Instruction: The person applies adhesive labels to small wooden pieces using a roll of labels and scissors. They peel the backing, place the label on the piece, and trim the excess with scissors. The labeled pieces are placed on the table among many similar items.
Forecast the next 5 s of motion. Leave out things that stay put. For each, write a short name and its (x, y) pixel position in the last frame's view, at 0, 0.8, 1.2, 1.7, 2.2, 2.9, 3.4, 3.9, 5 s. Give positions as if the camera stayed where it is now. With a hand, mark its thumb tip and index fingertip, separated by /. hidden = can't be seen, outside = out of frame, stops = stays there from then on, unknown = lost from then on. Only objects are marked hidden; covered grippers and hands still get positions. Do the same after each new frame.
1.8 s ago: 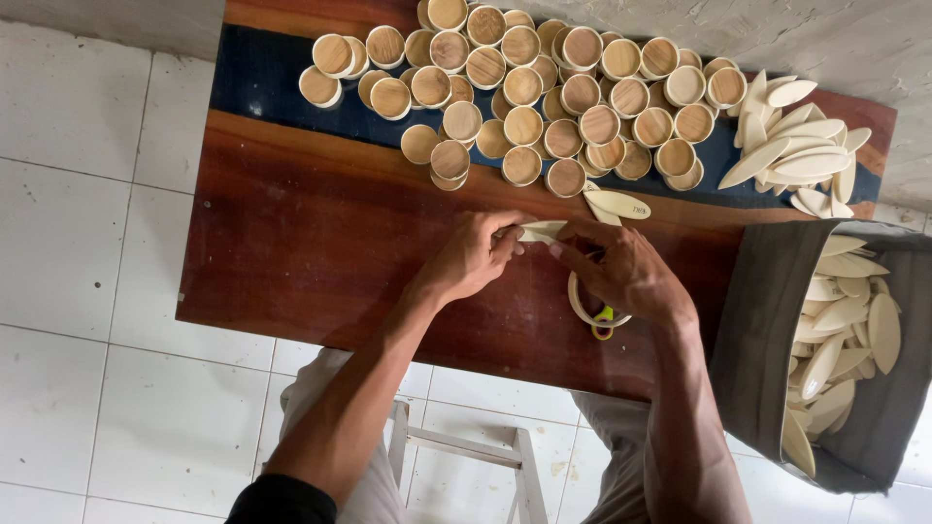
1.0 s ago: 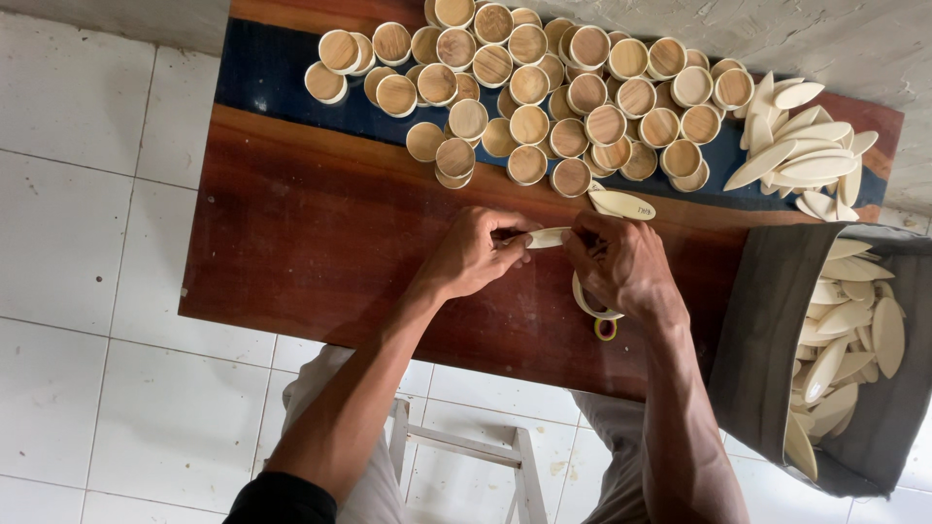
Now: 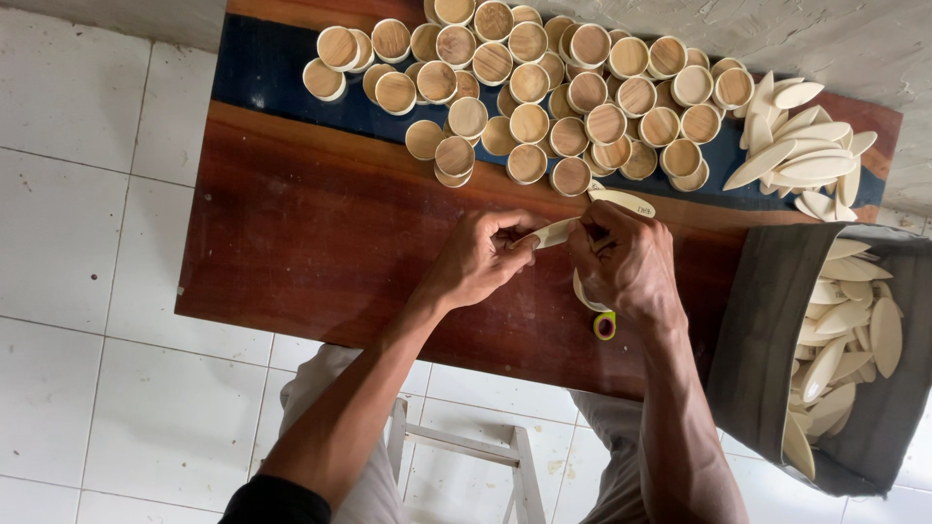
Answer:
pale leaf-shaped wooden piece: (555, 233) (555, 231) (559, 229) (567, 222) (570, 221) (573, 221) (573, 223) (608, 249) (628, 267)
roll of adhesive tape: (603, 278) (604, 278) (599, 278) (595, 275) (597, 276) (598, 276) (599, 282) (631, 317) (651, 332)
left hand: (535, 246)/(545, 244) (532, 233)/(550, 231) (533, 242)/(548, 230) (548, 232)/(549, 257) (556, 230)/(555, 249) (553, 226)/(553, 250) (551, 234)/(550, 258) (582, 259)/(600, 270) (613, 291)/(622, 287)
right hand: (577, 231)/(591, 242) (575, 233)/(590, 244) (570, 226)/(585, 238) (570, 230)/(581, 241) (572, 227)/(584, 246) (573, 222)/(582, 243) (581, 225)/(588, 247) (621, 248)/(633, 283) (633, 268)/(641, 305)

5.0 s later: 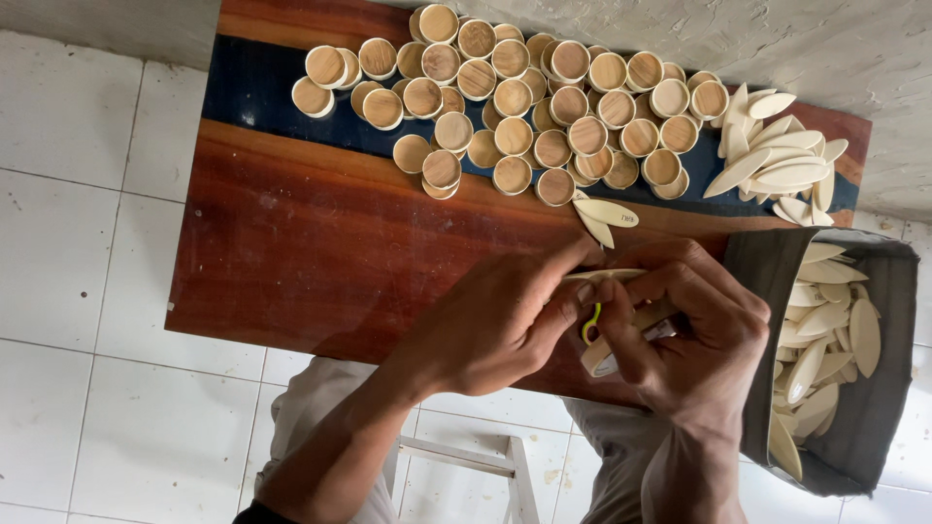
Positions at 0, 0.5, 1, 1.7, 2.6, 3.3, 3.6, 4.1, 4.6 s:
pale leaf-shaped wooden piece: (606, 274) (627, 267) (623, 264) (632, 272) (630, 276) (619, 276) (597, 258) (595, 255) (604, 261)
roll of adhesive tape: (629, 336) (668, 326) (674, 323) (676, 325) (673, 329) (663, 328) (640, 299) (642, 309) (649, 313)
left hand: (591, 297)/(600, 293) (610, 285)/(594, 278) (612, 277)/(597, 265) (614, 283)/(607, 265) (617, 286)/(604, 273) (617, 276)/(587, 281) (603, 265)/(585, 260) (576, 272)/(591, 252) (594, 277)/(585, 274)
right hand: (610, 275)/(619, 311) (643, 276)/(650, 282) (647, 268)/(654, 283) (655, 275)/(663, 298) (656, 278)/(662, 304) (642, 278)/(653, 298) (618, 263)/(633, 281) (604, 275)/(627, 247) (612, 278)/(629, 269)

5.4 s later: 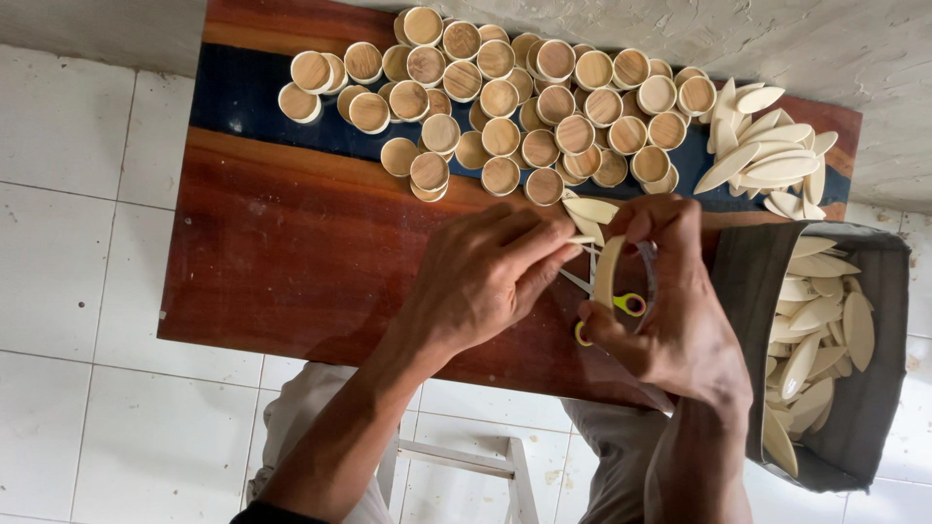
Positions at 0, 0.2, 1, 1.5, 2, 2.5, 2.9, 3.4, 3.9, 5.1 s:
pale leaf-shaped wooden piece: (574, 240) (562, 223) (576, 230) (573, 226) (573, 225) (576, 226) (577, 229) (574, 232) (572, 226) (568, 220)
roll of adhesive tape: (625, 278) (627, 263) (633, 242) (641, 237) (639, 241) (633, 244) (631, 247) (622, 256) (622, 251) (630, 233)
left hand: (576, 249)/(566, 241) (560, 230)/(553, 224) (574, 235)/(565, 227) (567, 234)/(574, 217) (561, 242)/(570, 222) (569, 239)/(576, 218) (572, 239)/(572, 227) (567, 238)/(557, 240) (572, 237)/(587, 213) (558, 233)/(566, 210)
right hand: (588, 312)/(624, 247) (589, 286)/(619, 263) (601, 246)/(598, 235) (603, 237)/(602, 240) (603, 234)/(596, 236) (598, 234)/(600, 240) (598, 239)/(599, 245) (594, 243)/(597, 249) (593, 233)/(598, 237) (590, 225)/(580, 227)

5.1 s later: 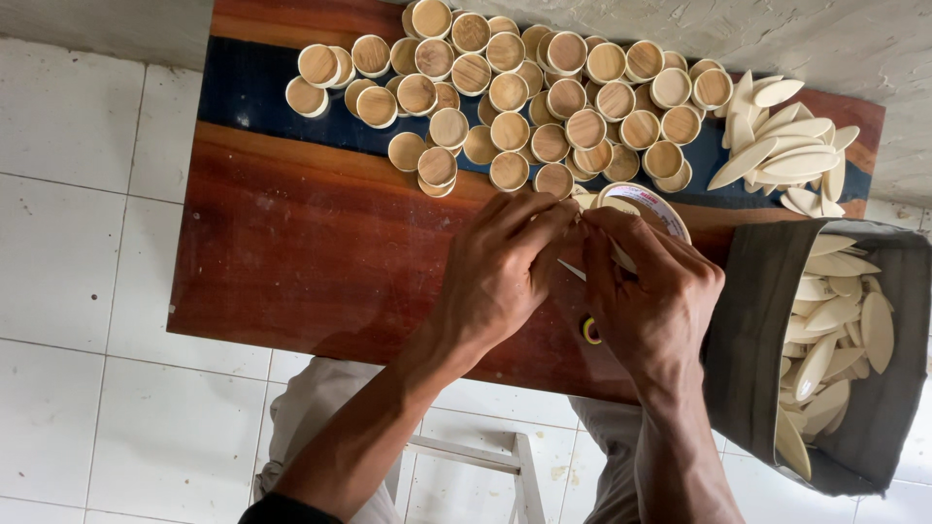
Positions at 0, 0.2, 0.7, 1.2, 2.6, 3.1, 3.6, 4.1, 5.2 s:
pale leaf-shaped wooden piece: (577, 217) (574, 219) (566, 223) (562, 209) (551, 224) (562, 228) (568, 248) (566, 228) (574, 219)
roll of adhesive tape: (641, 230) (625, 230) (619, 223) (620, 228) (642, 211) (637, 212) (643, 214) (642, 223) (647, 224)
left hand: (566, 230)/(575, 206) (571, 224)/(574, 205) (560, 217)/(577, 207) (562, 222)/(577, 211) (553, 211)/(567, 201) (557, 217)/(575, 210) (567, 233)/(581, 214) (556, 216)/(571, 209) (566, 221)/(574, 206)
right hand: (600, 221)/(589, 223) (590, 220)/(592, 219) (586, 220)/(604, 227) (589, 233)/(606, 242) (583, 213)/(611, 267) (580, 214)/(609, 265) (579, 222)/(618, 269) (587, 222)/(603, 261) (585, 220)/(604, 264)

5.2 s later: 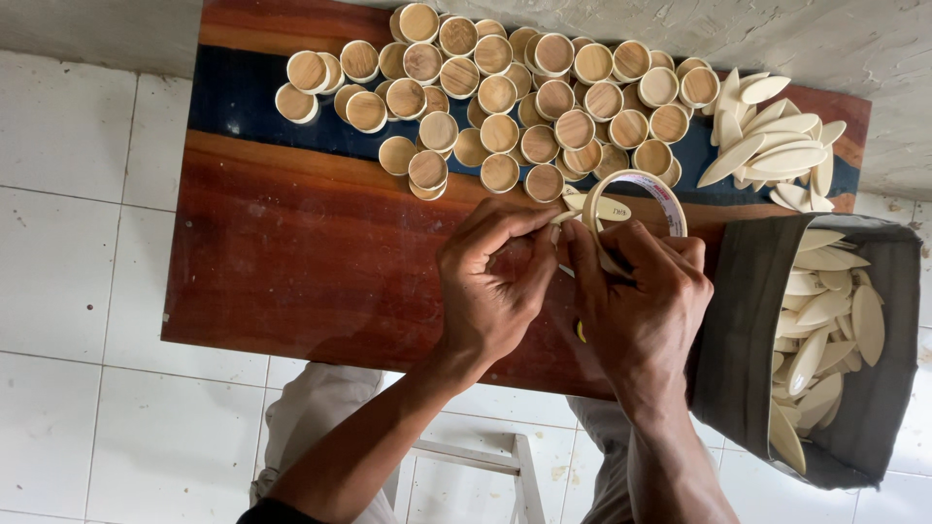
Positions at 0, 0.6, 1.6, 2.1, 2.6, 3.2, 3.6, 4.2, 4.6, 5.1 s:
pale leaf-shaped wooden piece: (562, 221) (570, 221) (566, 214) (576, 221) (565, 214) (573, 213) (576, 211) (578, 209) (586, 207) (591, 207)
roll of adhesive tape: (635, 224) (638, 224) (627, 229) (641, 230) (631, 223) (640, 234) (637, 240) (649, 228) (655, 227) (651, 233)
left hand: (554, 223)/(560, 208) (557, 226)/(567, 209) (551, 220)/(567, 212) (567, 229)/(577, 213) (542, 219)/(543, 212) (552, 235)/(549, 229) (548, 241)/(546, 232) (554, 249)/(553, 237) stops
right hand: (573, 222)/(593, 265) (578, 227)/(599, 264) (574, 226)/(599, 266) (581, 231)/(607, 272) (569, 228)/(602, 284) (576, 235)/(617, 308) (575, 237)/(592, 283) (579, 252)/(612, 288) (575, 253)/(624, 300) (575, 252)/(617, 301)

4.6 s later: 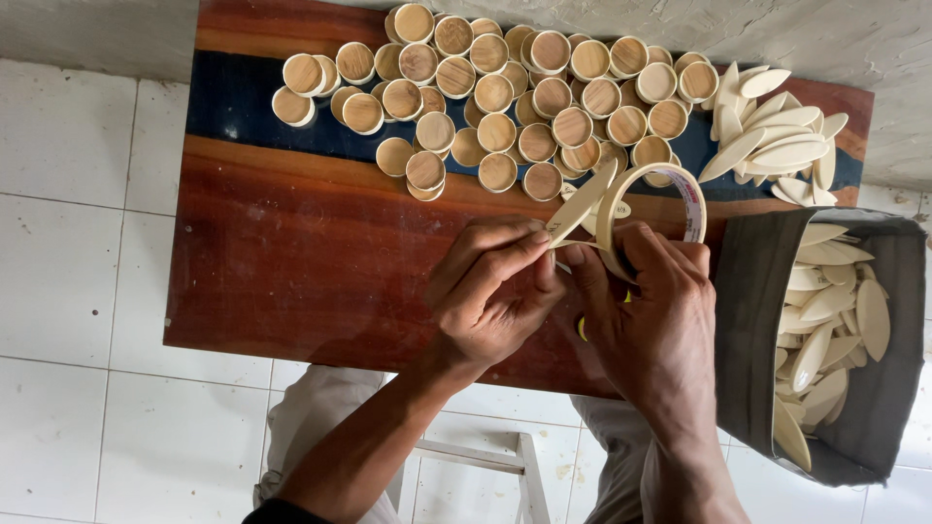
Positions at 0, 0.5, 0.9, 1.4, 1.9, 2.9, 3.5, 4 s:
pale leaf-shaped wooden piece: (580, 204) (584, 203) (586, 205) (584, 210) (589, 212) (608, 226) (590, 212) (597, 196)
roll of adhesive tape: (651, 223) (647, 229) (646, 231) (639, 238) (638, 242) (634, 264) (615, 258) (632, 240)
left hand: (550, 250)/(546, 235) (552, 250)/(546, 237) (551, 250)/(549, 238) (549, 253)/(548, 241) (553, 258)/(552, 244) (568, 252)/(564, 244) (560, 235)/(563, 208) (562, 236)/(563, 206)
right hand: (571, 250)/(621, 296) (571, 250)/(614, 298) (568, 251)/(612, 296) (571, 252)/(613, 299) (574, 255)/(616, 305) (586, 247)/(623, 280) (574, 239)/(597, 269) (589, 235)/(613, 261)

